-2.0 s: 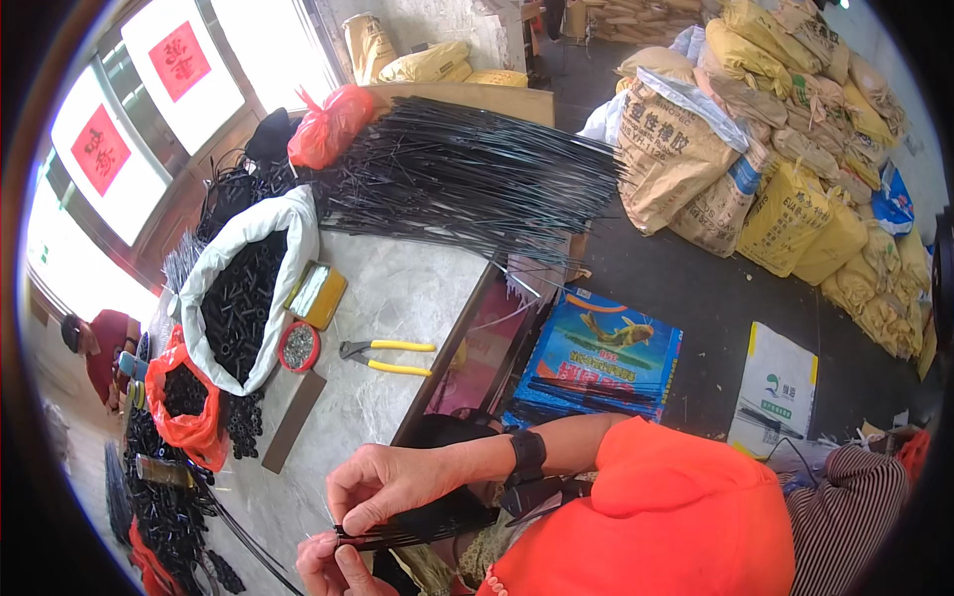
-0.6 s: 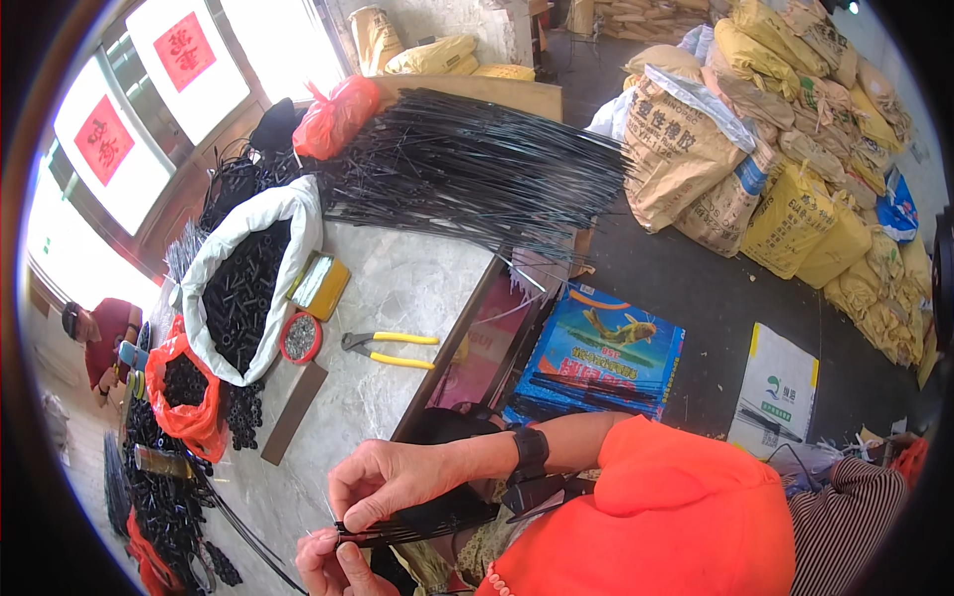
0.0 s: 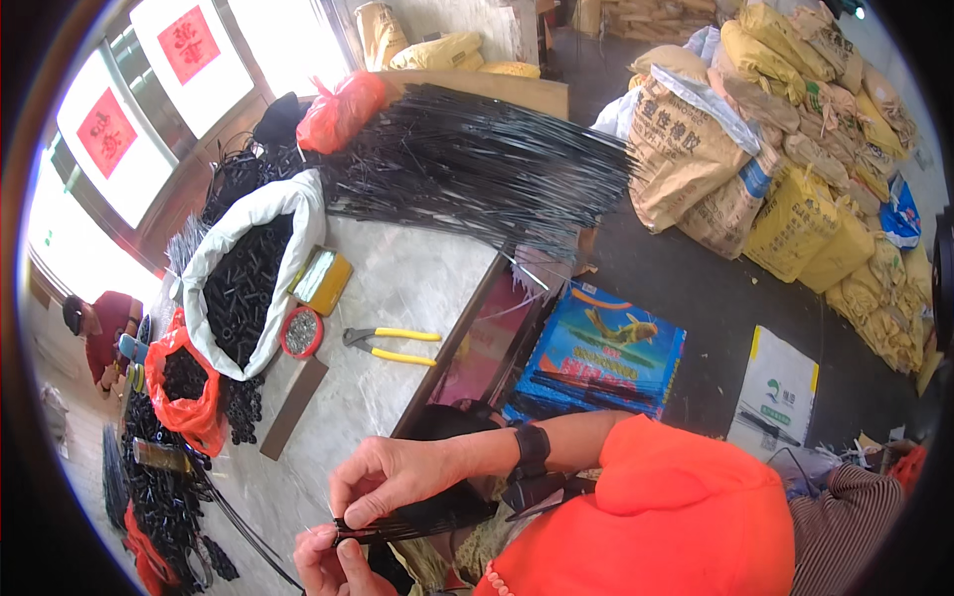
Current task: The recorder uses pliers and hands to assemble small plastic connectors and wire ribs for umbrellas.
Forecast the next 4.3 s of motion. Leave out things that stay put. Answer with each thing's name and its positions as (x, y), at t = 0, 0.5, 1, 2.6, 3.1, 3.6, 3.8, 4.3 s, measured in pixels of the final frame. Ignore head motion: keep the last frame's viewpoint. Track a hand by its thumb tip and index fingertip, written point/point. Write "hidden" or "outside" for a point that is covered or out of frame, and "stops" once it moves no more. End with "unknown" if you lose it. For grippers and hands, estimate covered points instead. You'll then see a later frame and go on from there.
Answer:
bundle of black umbrella ribs threaded on wire: (410, 526) (411, 527) (411, 527) (376, 519) (399, 525) (386, 531) (385, 539) (383, 546)
left hand: (339, 539)/(328, 530) (343, 540)/(330, 532) (343, 542)/(330, 531) (360, 515)/(337, 512) (334, 534)/(324, 524) (356, 534)/(346, 528) (359, 534)/(345, 527) (367, 531)/(328, 518)
right hand: (355, 525)/(349, 523) (360, 525)/(354, 526) (356, 519)/(354, 524) (365, 500)/(351, 501) (351, 514)/(344, 514) (375, 509)/(356, 509) (376, 530)/(348, 507) (380, 524)/(360, 514)

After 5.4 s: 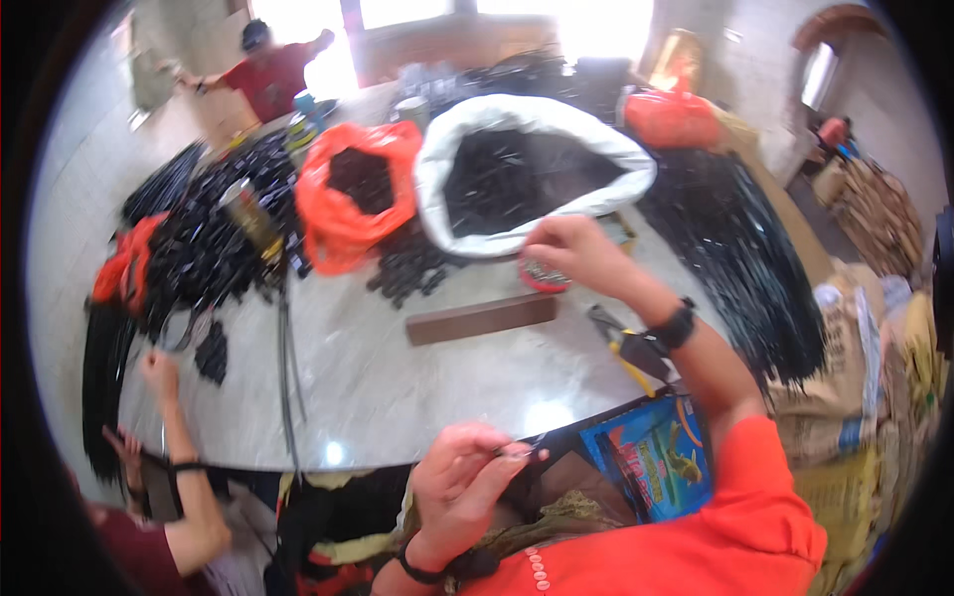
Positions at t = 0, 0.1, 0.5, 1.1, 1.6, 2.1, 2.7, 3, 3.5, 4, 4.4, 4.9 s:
bundle of black umbrella ribs threaded on wire: (525, 454) (527, 462) (534, 478) (534, 482) (531, 494) (530, 491) (550, 512) (572, 511) (580, 517) (582, 494) (581, 492) (575, 509)
left hand: (510, 467)/(496, 445) (492, 460)/(477, 441) (482, 462)/(462, 435) (484, 470)/(465, 444) (486, 480)/(468, 459) (510, 491)/(496, 469) (503, 499)/(485, 469) (527, 498)/(512, 467) (537, 501)/(524, 473) (541, 469)/(525, 442) (546, 466)/(527, 433) (530, 488)/(515, 457)
right hand: (526, 253)/(523, 249) (506, 244)/(501, 240) (443, 269)/(442, 266) unknown

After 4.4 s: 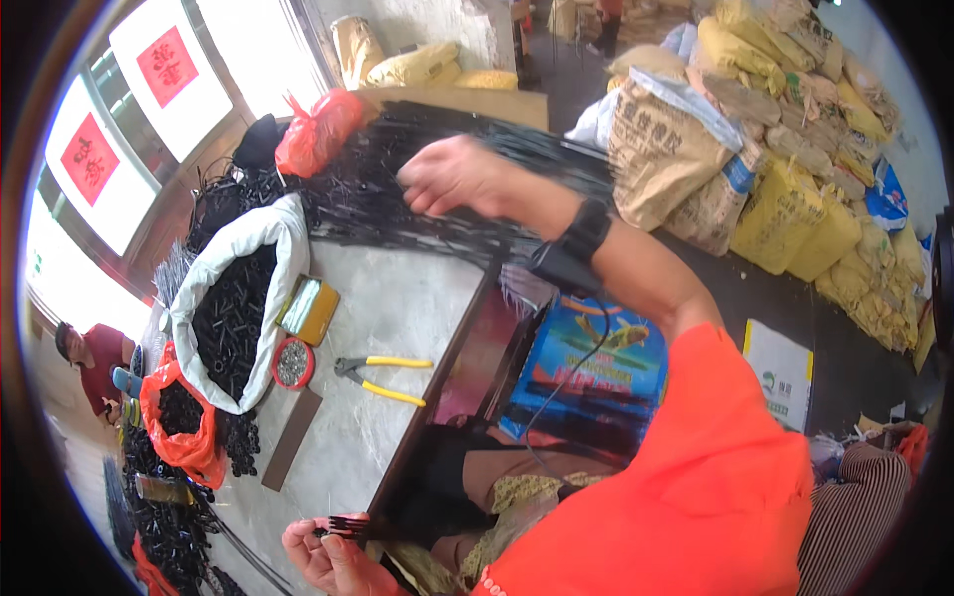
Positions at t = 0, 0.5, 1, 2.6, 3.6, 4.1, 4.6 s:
bundle of black umbrella ribs threaded on wire: (391, 529) (388, 547) (390, 550) stops
left hand: (327, 533)/(303, 518) (325, 554)/(302, 539) (328, 559)/(304, 543) (333, 566)/(305, 550) stops
right hand: (407, 167)/(408, 176) (313, 465)/(315, 462) (332, 520)/(329, 510) stops

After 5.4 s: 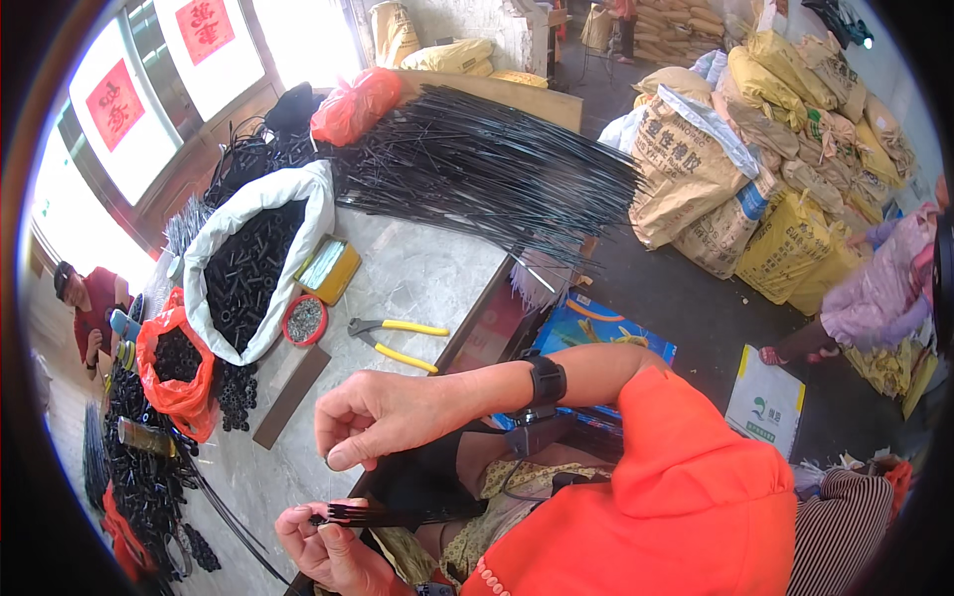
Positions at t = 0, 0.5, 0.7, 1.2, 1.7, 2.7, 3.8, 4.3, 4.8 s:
bundle of black umbrella ribs threaded on wire: (394, 516) (392, 516) (394, 514) (397, 517) (396, 513) (388, 526) (377, 530) stops
left hand: (332, 522)/(304, 505) (331, 521)/(305, 504) (330, 520)/(304, 505) (333, 524)/(309, 509) (332, 520)/(309, 506) (357, 513)/(321, 498) (357, 506)/(315, 485) stops
right hand: (341, 463)/(343, 455) (342, 465)/(344, 455) (340, 465)/(341, 455) (333, 466)/(333, 456) (334, 462)/(338, 454) (333, 463)/(320, 452) (308, 435)/(310, 451) (310, 448)/(306, 453) (312, 449)/(304, 452)

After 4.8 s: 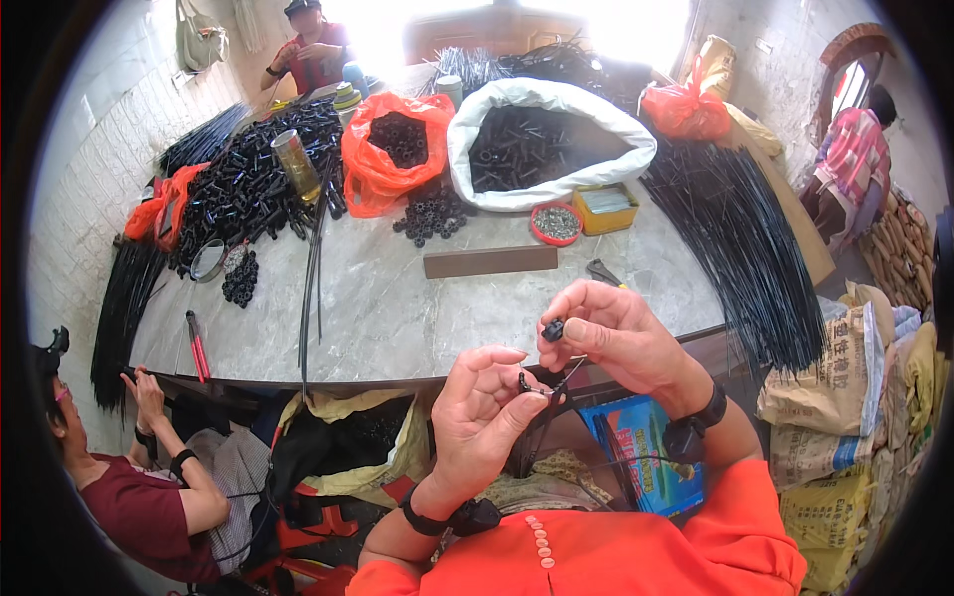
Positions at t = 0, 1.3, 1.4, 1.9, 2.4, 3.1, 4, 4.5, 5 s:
bundle of black umbrella ribs threaded on wire: (537, 431) (527, 429) (529, 431) (526, 438) (527, 438) (523, 431) (494, 424) (493, 430) (508, 435)
round black plastic connector: (553, 329) (542, 364) (543, 365) (539, 373) (531, 380) (483, 377) (471, 377) (467, 382) (481, 397)
left hand: (538, 398)/(518, 352) (537, 389)/(518, 345) (539, 389)/(518, 345) (537, 390)/(518, 347) (531, 395)/(520, 355) (491, 388)/(483, 364) (475, 390)/(479, 367) (469, 397)/(476, 369) (481, 410)/(480, 380)
right hand: (573, 325)/(547, 319) (554, 345)/(540, 346) (553, 348)/(541, 349) (549, 360)/(542, 359) (538, 375)/(535, 358) (510, 398)/(505, 388) (489, 402)/(493, 383) (488, 405)/(490, 384) (503, 401)/(499, 387)

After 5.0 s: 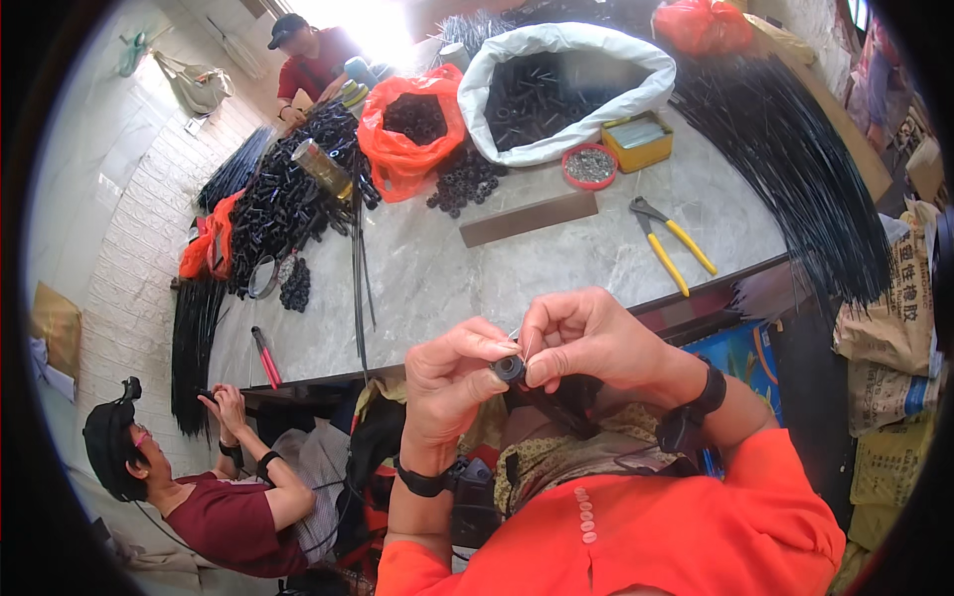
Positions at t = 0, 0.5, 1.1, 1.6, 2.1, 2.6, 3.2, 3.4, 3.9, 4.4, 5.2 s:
bundle of black umbrella ribs threaded on wire: (540, 405) (573, 394) (585, 393) (590, 400) (593, 404) (609, 405) (607, 409) (606, 406) (608, 402) (610, 392) (599, 395)
round black plastic connector: (508, 368) (573, 319) (607, 315) (626, 326) (634, 334) (647, 340) (643, 344) (647, 343) (656, 335) (646, 337) (642, 337)
left hand: (509, 382)/(505, 351) (561, 350)/(541, 276) (596, 344)/(559, 278) (612, 351)/(594, 298) (616, 353)/(614, 328) (627, 351)/(625, 332) (624, 360)/(622, 358) (624, 350)/(624, 350) (634, 348)/(635, 347) (620, 343)/(620, 344) (621, 336)/(624, 324)
right hand: (530, 370)/(528, 355) (585, 337)/(576, 295) (615, 329)/(604, 301) (627, 348)/(620, 311) (636, 344)/(629, 311) (644, 353)/(635, 321) (638, 361)/(630, 328) (640, 355)/(634, 323) (650, 355)/(646, 323) (641, 358)/(640, 322) (639, 351)/(628, 320)

